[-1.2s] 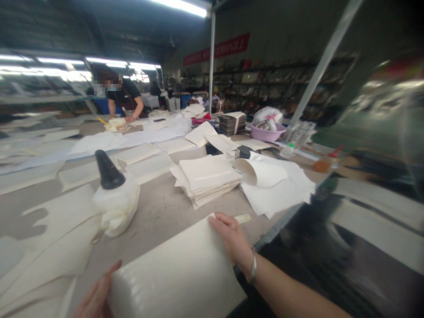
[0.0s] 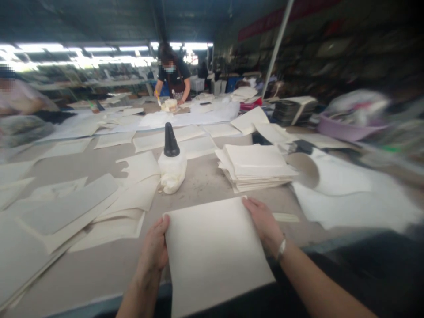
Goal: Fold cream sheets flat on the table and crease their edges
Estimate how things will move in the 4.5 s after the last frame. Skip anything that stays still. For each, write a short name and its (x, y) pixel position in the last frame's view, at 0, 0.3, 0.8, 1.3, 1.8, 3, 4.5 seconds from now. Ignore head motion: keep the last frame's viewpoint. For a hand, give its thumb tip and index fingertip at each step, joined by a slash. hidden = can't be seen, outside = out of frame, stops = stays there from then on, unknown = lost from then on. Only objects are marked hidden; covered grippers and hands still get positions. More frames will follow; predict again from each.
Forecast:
cream rectangular sheet: (215, 247) (213, 242) (209, 241) (212, 240) (212, 240) (211, 241) (210, 237)
left hand: (172, 216)/(177, 213) (175, 213)/(178, 214) (173, 215)/(167, 205) (228, 248)/(209, 222) (202, 228)/(184, 211) (203, 234)/(184, 215) (179, 225)/(163, 220)
right hand: (242, 197)/(240, 205) (236, 197)/(235, 194) (220, 222)/(218, 206) (221, 222)/(218, 208) (220, 223)/(218, 210) (225, 223)/(219, 210) (243, 213)/(242, 214)

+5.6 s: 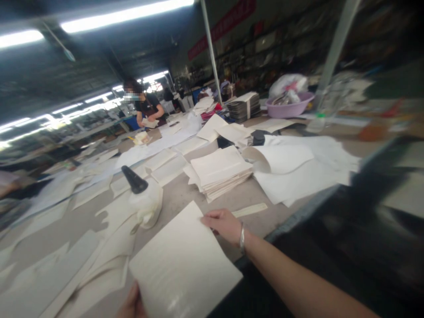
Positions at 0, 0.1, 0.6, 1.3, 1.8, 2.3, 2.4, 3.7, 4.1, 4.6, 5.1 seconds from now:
cream rectangular sheet: (183, 263) (185, 266) (188, 252) (191, 248) (191, 255) (192, 254) (191, 254) stops
left hand: (145, 277)/(154, 274) (145, 274)/(151, 268) (155, 282)/(153, 253) (153, 269)/(163, 260) (220, 267)/(206, 242) (201, 255)/(184, 236) (192, 255)/(175, 238) (196, 242)/(183, 227) (174, 247)/(159, 238) (195, 238)/(185, 224) (185, 245)/(176, 231)
right hand: (200, 218)/(202, 225) (201, 217)/(204, 225) (209, 210)/(211, 215) (210, 213)/(213, 215) (209, 218)/(213, 222) stops

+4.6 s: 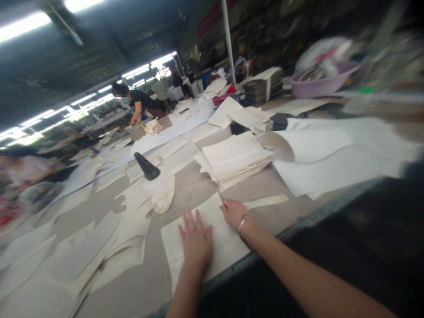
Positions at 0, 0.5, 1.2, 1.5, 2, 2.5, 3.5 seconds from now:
left hand: (207, 227)/(197, 213) (197, 233)/(188, 219) (212, 255)/(201, 234) (206, 290)/(184, 267) (178, 292)/(175, 275) (192, 241)/(181, 226) (191, 242)/(183, 227)
right hand: (222, 206)/(224, 211) (221, 207)/(224, 213) (222, 208)/(224, 212) (221, 208)/(225, 213) (221, 207)/(224, 212) (202, 231)/(204, 208) (190, 244)/(190, 221)

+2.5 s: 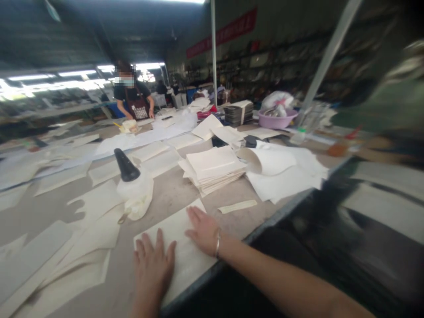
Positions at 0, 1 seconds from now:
right hand: (185, 233)/(188, 211) (172, 248)/(172, 225)

